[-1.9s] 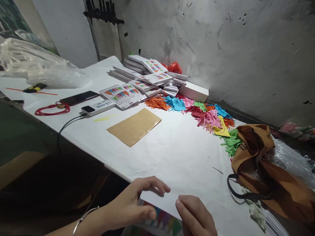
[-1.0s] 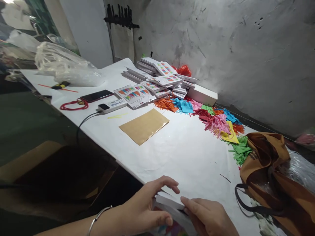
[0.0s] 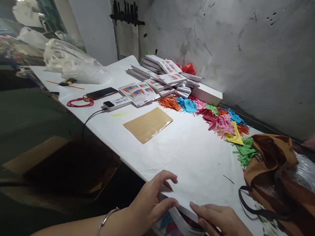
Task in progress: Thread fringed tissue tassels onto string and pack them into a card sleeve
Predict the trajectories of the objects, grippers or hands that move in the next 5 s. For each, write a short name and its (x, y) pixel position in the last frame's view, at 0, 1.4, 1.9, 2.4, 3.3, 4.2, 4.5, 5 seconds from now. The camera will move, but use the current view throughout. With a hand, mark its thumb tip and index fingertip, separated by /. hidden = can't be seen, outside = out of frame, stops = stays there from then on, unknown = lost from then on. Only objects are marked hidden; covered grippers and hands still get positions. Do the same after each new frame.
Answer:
white card sleeve with colourful tassel print: (175, 220) (148, 192) hidden hidden (164, 161) stops
tan sheet of clear round stickers: (148, 125) (148, 125) (147, 128) (178, 145) (182, 160) (183, 166) (181, 164) (177, 164)
left hand: (178, 202)/(179, 184) (152, 175)/(162, 177) (142, 150)/(146, 151) unknown

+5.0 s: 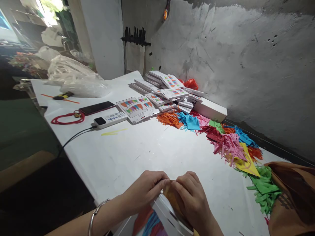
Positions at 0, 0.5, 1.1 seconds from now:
white card sleeve with colourful tassel print: (154, 222) (146, 228) outside
tan sheet of clear round stickers: (176, 203) (183, 205) (183, 205)
left hand: (170, 180)/(167, 191) (164, 180)/(167, 177) outside
right hand: (175, 186)/(170, 188) (174, 208)/(177, 175) outside

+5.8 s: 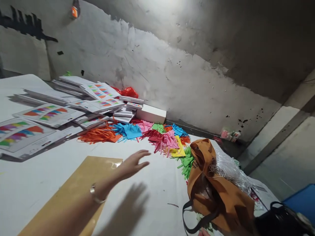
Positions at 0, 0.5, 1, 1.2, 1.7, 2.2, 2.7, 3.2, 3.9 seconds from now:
stack of green fringed tissue: (187, 163) (187, 163) (187, 160) (183, 164) (172, 168) (169, 171) (168, 172) (166, 173) (166, 169)
left hand: (146, 163)/(149, 156) (167, 165)/(167, 162) unknown

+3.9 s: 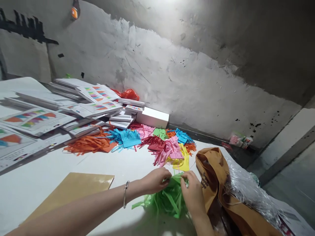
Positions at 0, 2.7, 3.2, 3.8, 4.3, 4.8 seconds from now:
tan sheet of clear round stickers: (71, 197) (22, 233) (21, 210) stops
stack of green fringed tissue: (168, 195) (186, 165) stops
single green fringed tissue sheet: hidden (174, 212) outside (131, 234) outside outside
left hand: (166, 184)/(167, 185) outside/(83, 217) outside/(139, 203) (93, 200)/(115, 189) unknown
right hand: (180, 180)/(178, 181) (191, 200)/(195, 194) (142, 233)/(131, 228) outside outside outside

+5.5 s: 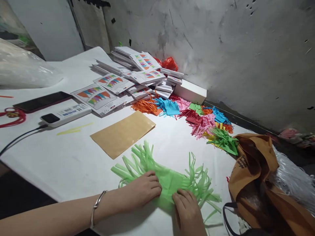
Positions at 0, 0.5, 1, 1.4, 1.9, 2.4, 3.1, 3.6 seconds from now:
left hand: (157, 190)/(157, 198) (163, 173)/(162, 176) (166, 185)/(166, 183) (164, 176)/(161, 178) (167, 168)/(163, 171) (160, 175)/(159, 184) (165, 173)/(164, 176) (166, 178)/(162, 182)
right hand: (179, 202)/(172, 196) (185, 180)/(181, 178) (175, 188)/(170, 184) (180, 183)/(176, 190) (178, 182)/(171, 187) (179, 189)/(172, 185) (178, 184)/(171, 187) (179, 189)/(173, 193)

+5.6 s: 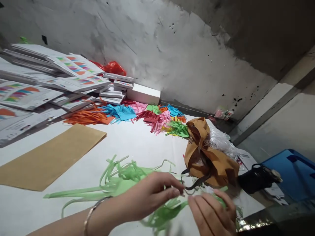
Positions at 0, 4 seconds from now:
single green fringed tissue sheet: (148, 193) (124, 189)
left hand: (177, 192)/(179, 196) (105, 180)/(100, 188)

